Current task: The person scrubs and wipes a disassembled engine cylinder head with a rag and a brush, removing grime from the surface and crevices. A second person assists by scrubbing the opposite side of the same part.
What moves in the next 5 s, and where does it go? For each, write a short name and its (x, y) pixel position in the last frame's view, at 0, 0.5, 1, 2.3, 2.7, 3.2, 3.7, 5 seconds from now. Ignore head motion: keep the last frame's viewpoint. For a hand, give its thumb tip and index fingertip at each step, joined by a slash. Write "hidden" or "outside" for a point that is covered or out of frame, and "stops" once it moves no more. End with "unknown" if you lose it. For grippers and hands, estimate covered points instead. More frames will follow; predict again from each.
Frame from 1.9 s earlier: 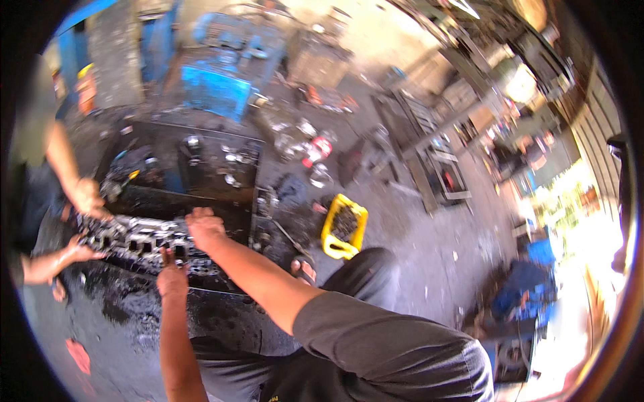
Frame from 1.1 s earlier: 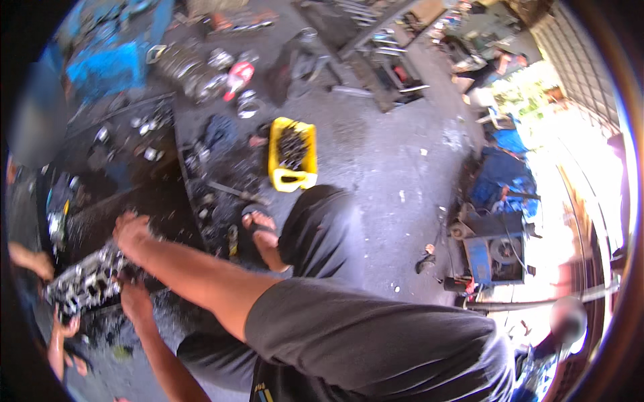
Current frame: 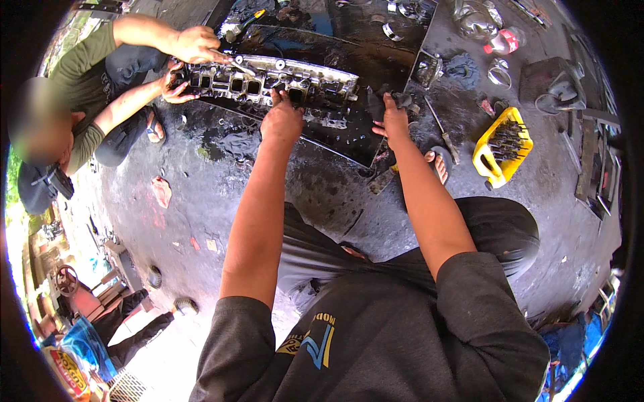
dark gray rag: (377, 105) (368, 123) (372, 112) stops
right hand: (382, 98)/(386, 105) (367, 135)/(372, 136) (360, 163)/(369, 163) (491, 165)/(483, 148) (380, 193)/(387, 186) (404, 263)/(414, 247) (366, 206)/(376, 192) (414, 122)/(414, 86)

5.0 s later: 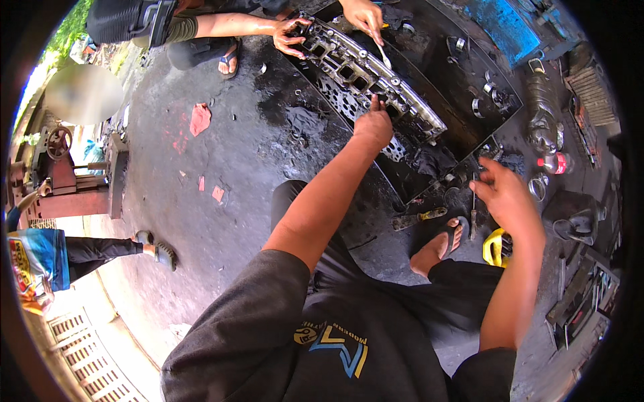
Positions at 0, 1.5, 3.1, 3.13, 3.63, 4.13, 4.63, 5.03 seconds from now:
dark gray rag: (433, 161) (427, 154) (420, 171) (422, 172) (438, 154) (422, 122) (419, 104) (438, 122)
left hand: (386, 126)/(379, 102) (377, 127)/(370, 122) (390, 123)/(381, 102) stops
right hand: (477, 186)/(487, 161) (416, 173)/(420, 155) (413, 195)/(415, 188) (413, 197)/(415, 190) (456, 177)/(458, 164) (420, 121)/(437, 110) (415, 109)/(432, 98) (434, 129)/(444, 109)

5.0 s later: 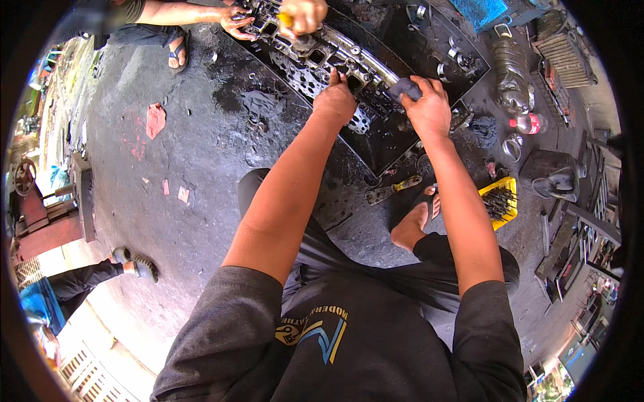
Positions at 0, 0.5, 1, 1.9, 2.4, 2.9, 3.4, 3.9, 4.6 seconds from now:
dark gray rag: (404, 89) (377, 76) (384, 79) (375, 89) (372, 87) (368, 89) (355, 96) (360, 114) hidden
metal engine cylinder head: (324, 54) (327, 51) (329, 48) (333, 53) (342, 63) (341, 62) (345, 70) (348, 73) (349, 73)
left hand: (352, 95)/(340, 74) (352, 95)/(339, 75) (353, 94)/(342, 73) (356, 94)/(344, 72) (380, 101)/(354, 85) (363, 112)/(361, 83) (358, 113)/(347, 93) (366, 124)/(347, 107) (352, 93)/(328, 98)
right hand: (401, 96)/(410, 76) (377, 85)/(385, 64) (387, 87)/(397, 64) (373, 101)/(388, 76) (399, 90)/(400, 74) (391, 95)/(394, 81) stops

